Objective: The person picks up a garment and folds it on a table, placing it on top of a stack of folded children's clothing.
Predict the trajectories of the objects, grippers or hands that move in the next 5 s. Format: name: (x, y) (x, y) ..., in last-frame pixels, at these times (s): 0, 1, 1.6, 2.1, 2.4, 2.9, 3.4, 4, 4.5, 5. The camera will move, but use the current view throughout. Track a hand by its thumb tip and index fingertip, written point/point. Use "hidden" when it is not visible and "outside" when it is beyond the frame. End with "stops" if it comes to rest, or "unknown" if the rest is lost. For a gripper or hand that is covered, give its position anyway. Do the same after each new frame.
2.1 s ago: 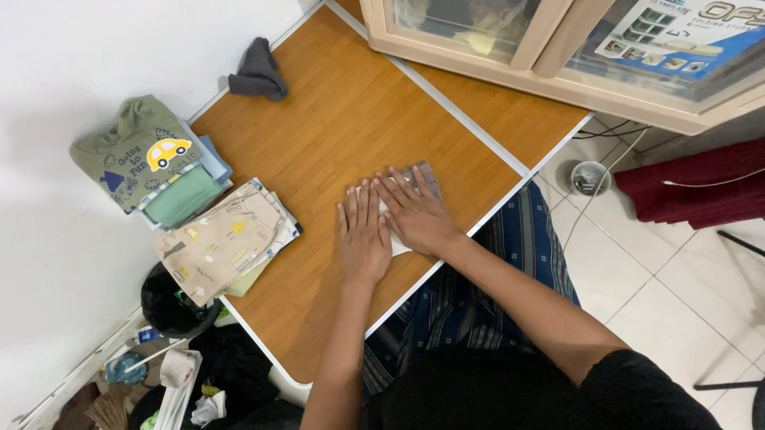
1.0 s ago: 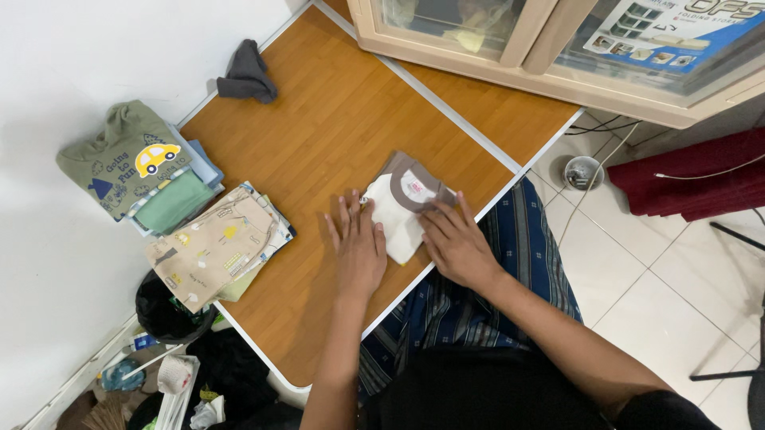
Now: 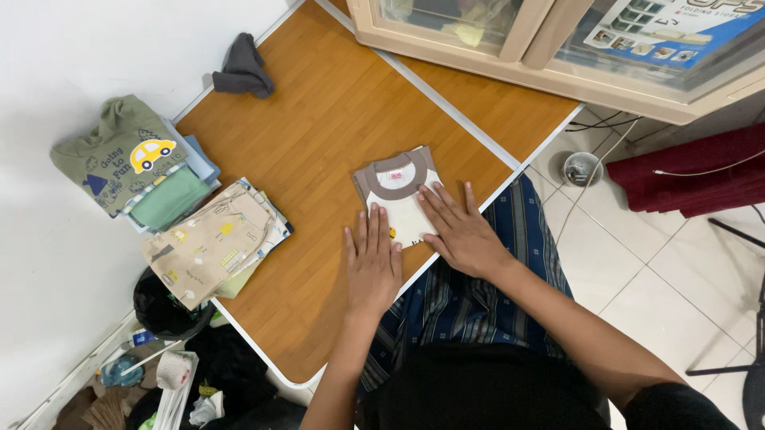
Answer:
left hand: (398, 243)/(381, 209) (390, 245)/(377, 211) (371, 216)/(359, 195) (382, 219)/(358, 188) (379, 217)/(358, 188) (418, 199)/(400, 166) (369, 216)/(358, 183) (371, 215)/(359, 183) (380, 204)/(360, 178) (390, 201)/(374, 170)
right hand: (423, 236)/(421, 194) (434, 231)/(434, 186) (396, 251)/(395, 235) (370, 230)/(365, 189) (395, 208)/(389, 171) (399, 211)/(396, 171) (399, 207)/(395, 171) (372, 219)/(366, 181) (394, 208)/(390, 169) (394, 204)/(388, 170)

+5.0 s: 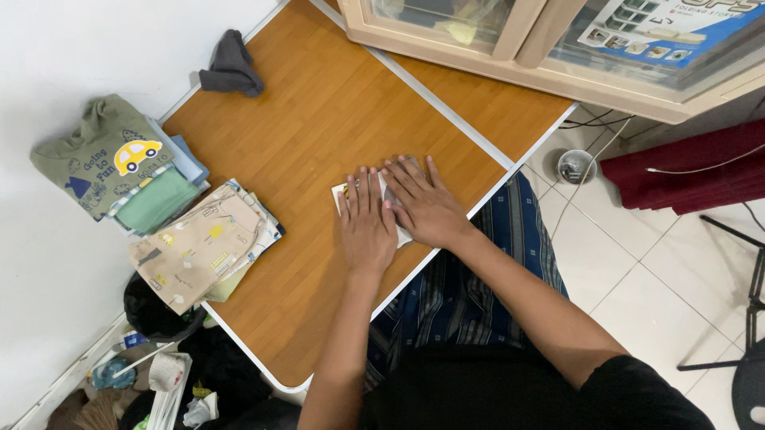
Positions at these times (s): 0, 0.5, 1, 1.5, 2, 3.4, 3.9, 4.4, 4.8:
folded white shirt with brown collar and bee print: (382, 207) (382, 207) (386, 207) (391, 202) (394, 199) (404, 209) stops
left hand: (387, 200)/(371, 169) (362, 211)/(349, 178) (362, 211)/(350, 179) (362, 214)/(354, 189) (393, 223)/(385, 196) (367, 235)/(363, 212) (375, 188)/(359, 178) (373, 188)/(361, 182) (364, 190)/(350, 182)
right hand: (391, 204)/(385, 169) (373, 212)/(370, 177) (400, 204)/(393, 168) (396, 246)/(395, 225) (410, 203)/(406, 174) (446, 204)/(443, 177) (422, 176)/(433, 150) (423, 176)/(427, 157) (424, 176)/(433, 152)

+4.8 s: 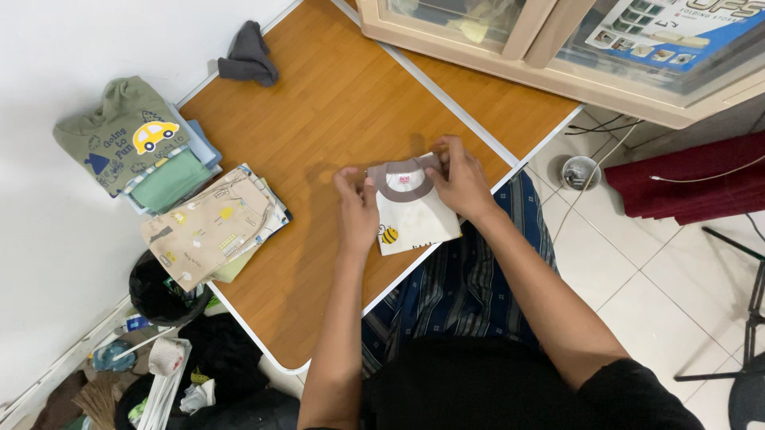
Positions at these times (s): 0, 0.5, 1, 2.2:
folded white shirt with brown collar and bee print: (411, 204) (404, 206) (349, 217) (173, 169)
left hand: (371, 184)/(357, 175) (381, 219)/(377, 198) (326, 236)/(315, 212) (154, 201)/(131, 179)
right hand: (430, 172)/(439, 149) (433, 197)/(426, 177) (377, 206)/(357, 174) (200, 151)/(164, 126)

